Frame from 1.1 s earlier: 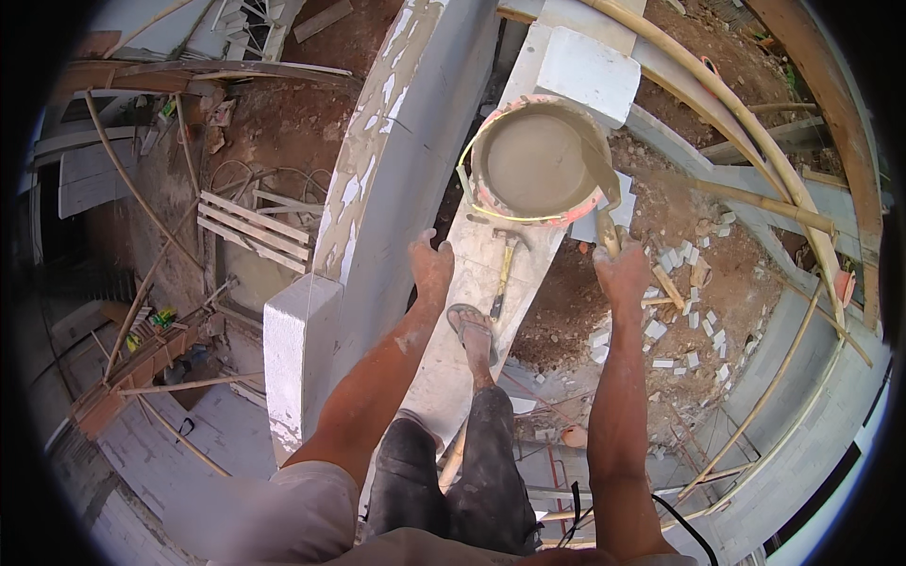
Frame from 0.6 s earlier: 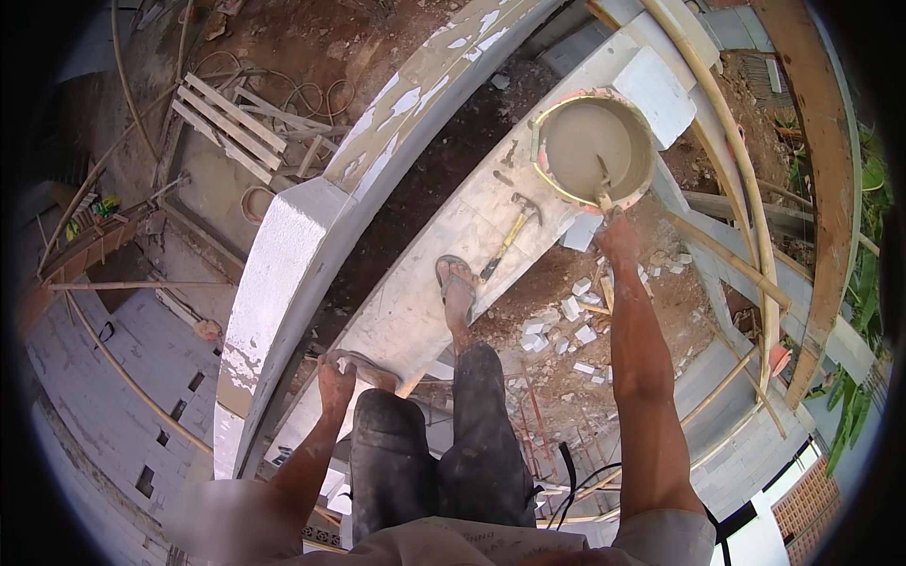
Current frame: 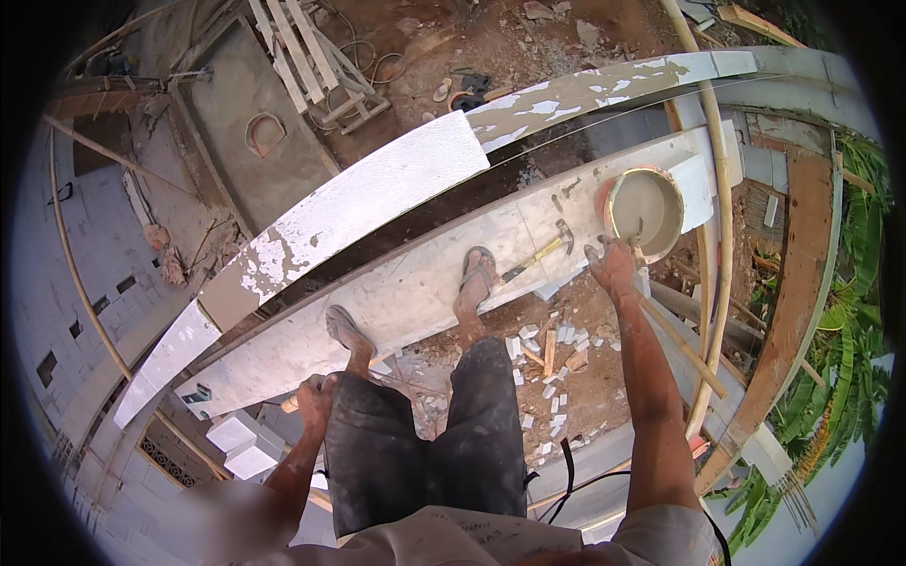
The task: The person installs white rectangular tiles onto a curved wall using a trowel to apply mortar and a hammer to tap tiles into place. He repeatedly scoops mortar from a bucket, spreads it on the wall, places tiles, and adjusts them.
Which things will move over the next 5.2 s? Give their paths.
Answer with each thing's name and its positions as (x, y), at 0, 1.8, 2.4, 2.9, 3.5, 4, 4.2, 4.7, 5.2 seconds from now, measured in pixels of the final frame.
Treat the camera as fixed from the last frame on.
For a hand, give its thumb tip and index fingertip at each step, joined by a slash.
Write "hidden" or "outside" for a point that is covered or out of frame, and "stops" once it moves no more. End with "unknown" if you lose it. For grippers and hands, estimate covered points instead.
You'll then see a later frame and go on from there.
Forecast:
white rectangular concrete block: (252, 461) (252, 461) (252, 461) (252, 461) (267, 443) (263, 448) (254, 449) (231, 433) (226, 439)
left hand: (333, 379)/(327, 385) (308, 458)/(315, 452) (283, 457)/(288, 451) (278, 462)/(285, 461) (281, 458)/(292, 455) (273, 463)/(279, 461) (271, 458)/(278, 456) (247, 431)/(253, 420) (243, 442)/(247, 426)
right hand: (589, 250)/(603, 239) (183, 393)/(187, 380) (184, 427)/(184, 414) (240, 437)/(239, 425) (250, 444)/(253, 436) (248, 454)/(257, 447) (241, 452)/(249, 443) (216, 425)/(223, 411) (216, 434)/(221, 421)

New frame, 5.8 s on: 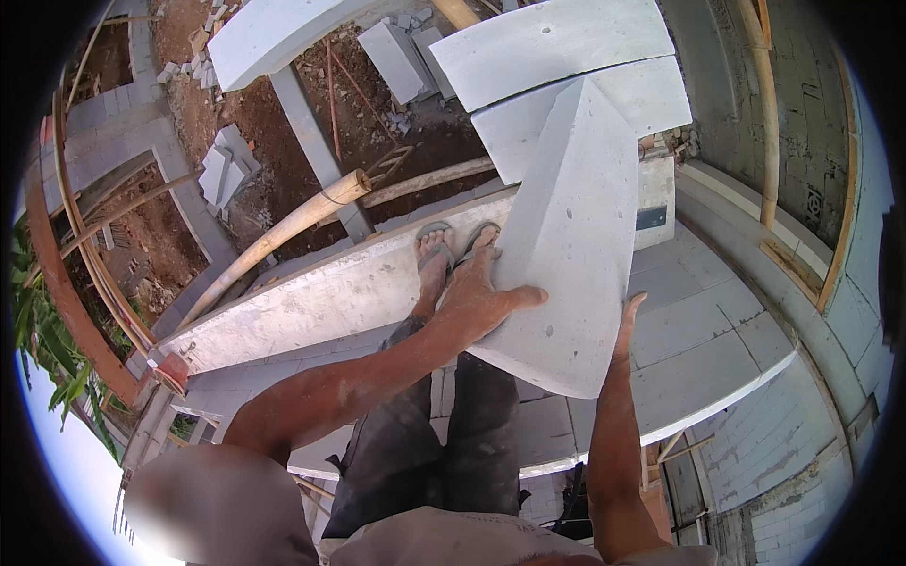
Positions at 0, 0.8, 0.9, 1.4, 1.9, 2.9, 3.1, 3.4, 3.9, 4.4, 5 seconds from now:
mortar trowel with wooden handle: hidden hidden hidden hidden (165, 377) (165, 377) (165, 377) (165, 377) (165, 377) (160, 367) (132, 396)
white rectangular concrete block: (566, 241) (453, 358) (424, 378) (282, 414) (192, 429) (169, 415) (164, 408) (164, 402) (165, 402) (159, 409) (154, 422)
left hand: (535, 302)/(487, 255) (396, 424)/(425, 395) (365, 443)/(397, 415) (244, 460)/(271, 445) (197, 472)/(210, 455) (176, 434)/(183, 420) (161, 434)/(176, 430) (159, 432)/(175, 428) (173, 433)/(170, 429) (167, 433)/(165, 428) (164, 431)/(167, 427)
right hand: (640, 288)/(596, 271) (526, 331)/(508, 315) (485, 342)/(483, 325) (266, 386)/(296, 370) (177, 397)/(190, 389) (158, 391)/(165, 385) (156, 382)/(162, 377) (155, 376)/(161, 372) (162, 375)/(159, 366) (155, 364)/(152, 356) (125, 394)/(123, 384)

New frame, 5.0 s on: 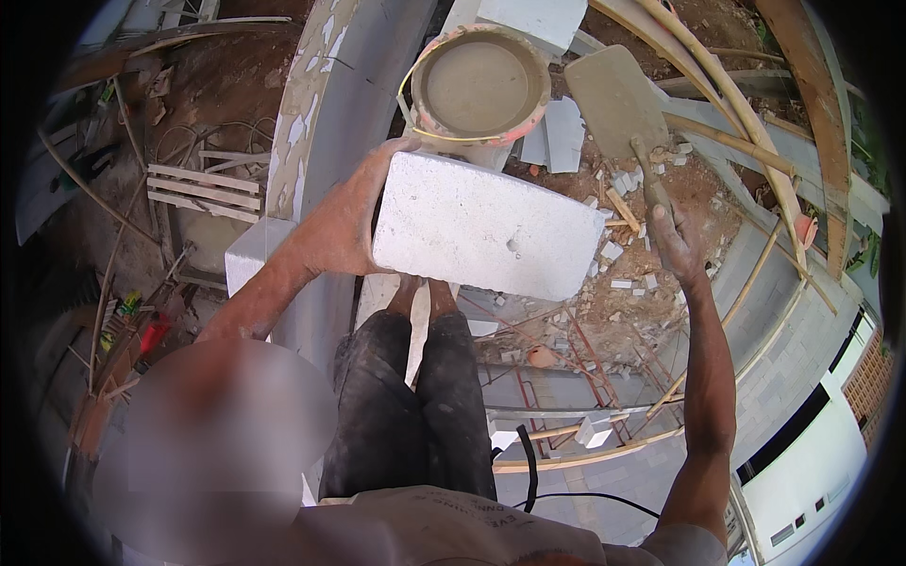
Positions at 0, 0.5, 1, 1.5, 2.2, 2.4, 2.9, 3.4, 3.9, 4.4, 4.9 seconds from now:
mortar trowel with wooden handle: (633, 134) (565, 211) (558, 228) (427, 308) (621, 326) (622, 228) (637, 249) (563, 255) (595, 156) (521, 100) (521, 100)
white rectangular concrete block: (484, 226) (493, 207) (495, 201) (500, 170) (488, 181) (484, 188) (474, 195) (469, 219) (471, 228) (490, 242) (374, 227)
left hand: (414, 275)/(414, 139) (420, 239)/(420, 136) (420, 231)/(415, 122) (420, 213)/(418, 95) (418, 223)/(420, 116) (417, 230)/(423, 123) (411, 231)/(416, 129) (408, 254)/(402, 142) (404, 262)/(398, 151) (399, 264)/(415, 163) (345, 214)/(342, 202)
right hand: (651, 208)/(646, 222) (598, 313)/(629, 272) (563, 336)/(597, 295) (443, 366)/(466, 340) (579, 415)/(572, 401) (568, 297)/(598, 289) (642, 280)/(654, 268) (635, 330)/(643, 312) (613, 229)/(632, 206) (503, 237)/(512, 201) (448, 231)/(468, 165)

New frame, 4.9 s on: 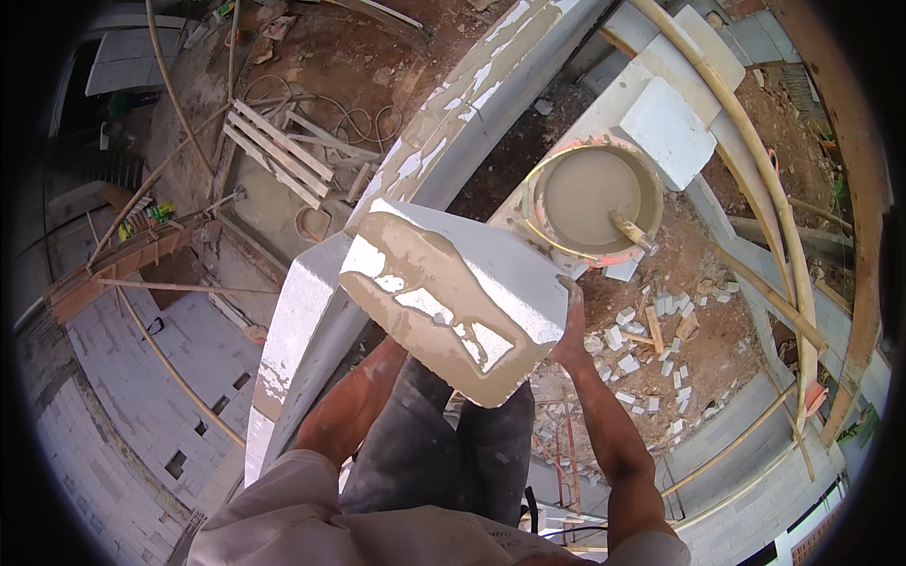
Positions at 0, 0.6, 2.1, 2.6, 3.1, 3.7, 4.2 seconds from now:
white rectangular concrete block: (453, 300) (454, 291) (374, 147) (394, 145) (422, 123) (440, 133) (382, 187)
left hand: (433, 279)/(428, 258) (437, 308)/(457, 289) (439, 242)/(424, 225) (434, 232)/(417, 222) (409, 236)/(394, 228) (346, 238)/(330, 233) (319, 221)/(310, 218)
right hand: (518, 331)/(562, 279) (555, 413)/(608, 317) (443, 72)/(345, 61) (442, 109)/(363, 97) (433, 102)/(366, 90) (437, 115)/(360, 105) (528, 293)/(534, 295)

